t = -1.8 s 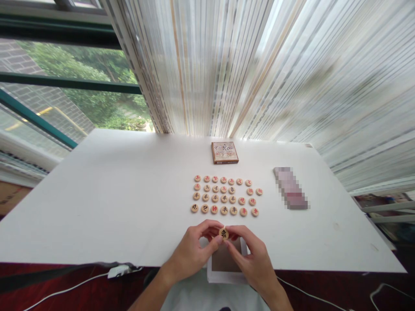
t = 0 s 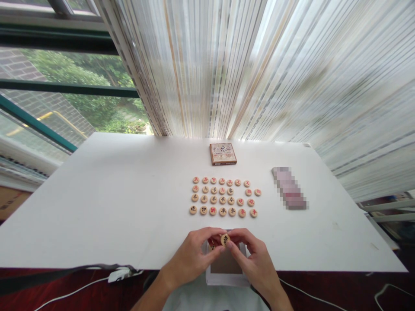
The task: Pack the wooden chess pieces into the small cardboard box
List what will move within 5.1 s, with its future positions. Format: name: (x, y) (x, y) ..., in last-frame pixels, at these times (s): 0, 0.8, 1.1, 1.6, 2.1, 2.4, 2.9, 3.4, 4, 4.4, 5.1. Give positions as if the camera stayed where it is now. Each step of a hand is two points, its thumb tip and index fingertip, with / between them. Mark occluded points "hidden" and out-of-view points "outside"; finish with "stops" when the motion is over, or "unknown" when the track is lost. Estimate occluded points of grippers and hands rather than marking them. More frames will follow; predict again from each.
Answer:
left hand: (224, 247)/(228, 234) (224, 250)/(229, 237) (222, 246)/(227, 233) (222, 243)/(227, 231) (225, 242)/(225, 235) (224, 241)/(223, 238) (220, 235)/(224, 234) (223, 244)/(226, 232) (225, 250)/(230, 237) stops

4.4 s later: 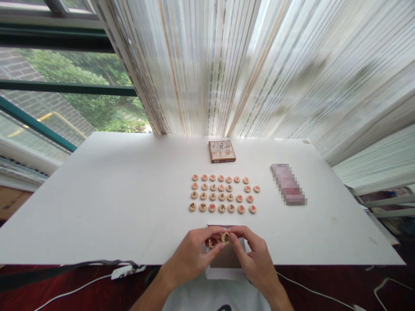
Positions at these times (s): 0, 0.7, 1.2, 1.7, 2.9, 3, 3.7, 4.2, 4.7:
round wooden chess piece with black character: (225, 237) (222, 236) (221, 240) (224, 246) (228, 234) stops
left hand: (223, 244)/(229, 232) (222, 243)/(225, 232) (225, 243)/(224, 238) (223, 241)/(227, 243) (216, 240)/(223, 238) (216, 240)/(223, 238) stops
right hand: (232, 235)/(226, 234) (229, 243)/(225, 235) (228, 249)/(224, 242) (227, 253)/(225, 246) (233, 240)/(225, 236) (233, 239)/(225, 237) (233, 235)/(228, 231) (231, 233)/(229, 233) (231, 233)/(229, 233)

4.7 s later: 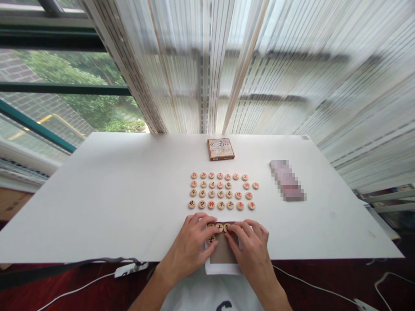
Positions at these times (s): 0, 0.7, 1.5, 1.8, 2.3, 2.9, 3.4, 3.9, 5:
round wooden chess piece with black character: (228, 185) (228, 185) (228, 185) (228, 185) (228, 185) (228, 185) (229, 186) (234, 183) (248, 219)
left hand: (215, 240)/(223, 232) (215, 240)/(223, 232) (214, 241)/(222, 233) (214, 239)/(221, 230) (217, 196)/(220, 192) (231, 186)/(230, 187) (231, 186)/(229, 187) (235, 187)/(235, 184) (209, 239)/(211, 224)
right hand: (230, 230)/(228, 230) (229, 229)/(228, 231) (230, 230)/(229, 232) (231, 231)/(229, 230) (256, 218)/(256, 213) (266, 218)/(264, 215) (267, 219)/(265, 215) (267, 219)/(265, 215) (250, 220)/(247, 213)

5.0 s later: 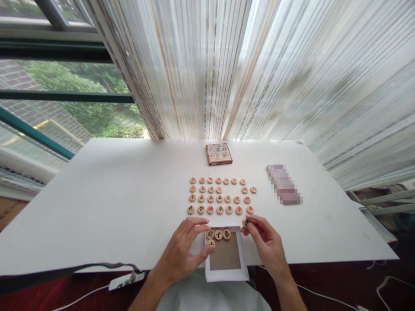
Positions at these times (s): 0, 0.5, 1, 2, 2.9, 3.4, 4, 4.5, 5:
round wooden chess piece with black character: (246, 223) (248, 219) (249, 221) (247, 223) (247, 222) (247, 223) (226, 232) (212, 222) (214, 222)
left hand: (209, 244)/(210, 229) (214, 293)/(213, 233) (208, 276)/(211, 235) (227, 238)/(229, 225) (222, 235)/(223, 224) (224, 236)/(225, 221) (223, 237)/(224, 228) (210, 224)/(212, 218) (216, 229)/(216, 215)
right hand: (248, 224)/(246, 217) (247, 225)/(249, 214) (246, 227)/(247, 217) (245, 229)/(245, 218) (249, 227)/(247, 219) (249, 227)/(247, 219) (231, 240)/(225, 227) (242, 230)/(238, 224) (245, 227)/(242, 222)

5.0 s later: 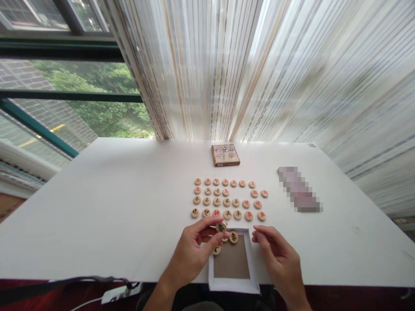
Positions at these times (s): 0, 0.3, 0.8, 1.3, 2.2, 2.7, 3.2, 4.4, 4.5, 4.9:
round wooden chess piece with black character: (221, 227) (231, 239) (233, 241) (231, 242) (233, 249) (233, 247) (233, 244) (229, 245) (229, 244) (242, 240)
left hand: (224, 235)/(223, 220) (231, 245)/(234, 230) (231, 250)/(236, 234) (229, 251)/(234, 232) (230, 255)/(237, 244) (230, 254)/(236, 243) (228, 252)/(234, 236) (229, 248)/(234, 244) (228, 248)/(235, 242) (211, 239)/(217, 231)
right hand: (257, 235)/(253, 229) (241, 247)/(237, 239) (238, 243)/(234, 238) (236, 250)/(232, 236) (234, 249)/(234, 242) (239, 245)/(234, 239) (238, 252)/(234, 236) (232, 255)/(227, 243) (233, 254)/(228, 245) (246, 246)/(243, 237)

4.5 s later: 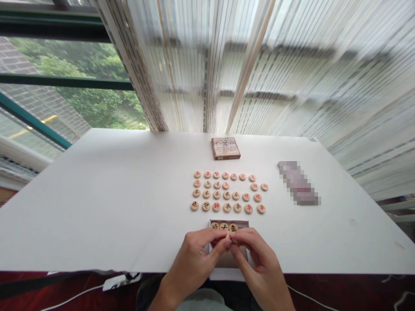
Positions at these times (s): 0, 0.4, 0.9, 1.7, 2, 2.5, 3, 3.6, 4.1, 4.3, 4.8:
round wooden chess piece with black character: (230, 238) (243, 233) (242, 235) (247, 229) (247, 233) (235, 237) (223, 241) (222, 244) (232, 247) (222, 253) (216, 256)
left hand: (229, 241)/(235, 236) (212, 232)/(218, 224) (213, 237)/(218, 229) (214, 242)/(223, 241) (214, 242)/(222, 240) (213, 242)/(218, 231) (221, 247)/(222, 241) (219, 246)/(223, 243) (205, 253)/(217, 244) (206, 254)/(216, 244) (205, 256)/(216, 240)
right hand: (233, 247)/(229, 238) (247, 239)/(243, 231) (242, 241)/(242, 234) (248, 238)/(247, 224) (245, 242)/(246, 227) (241, 242)/(232, 229) (229, 248)/(224, 239) (229, 250)/(222, 246) (235, 247)/(230, 245) (226, 251)/(219, 248) (219, 255)/(215, 258)

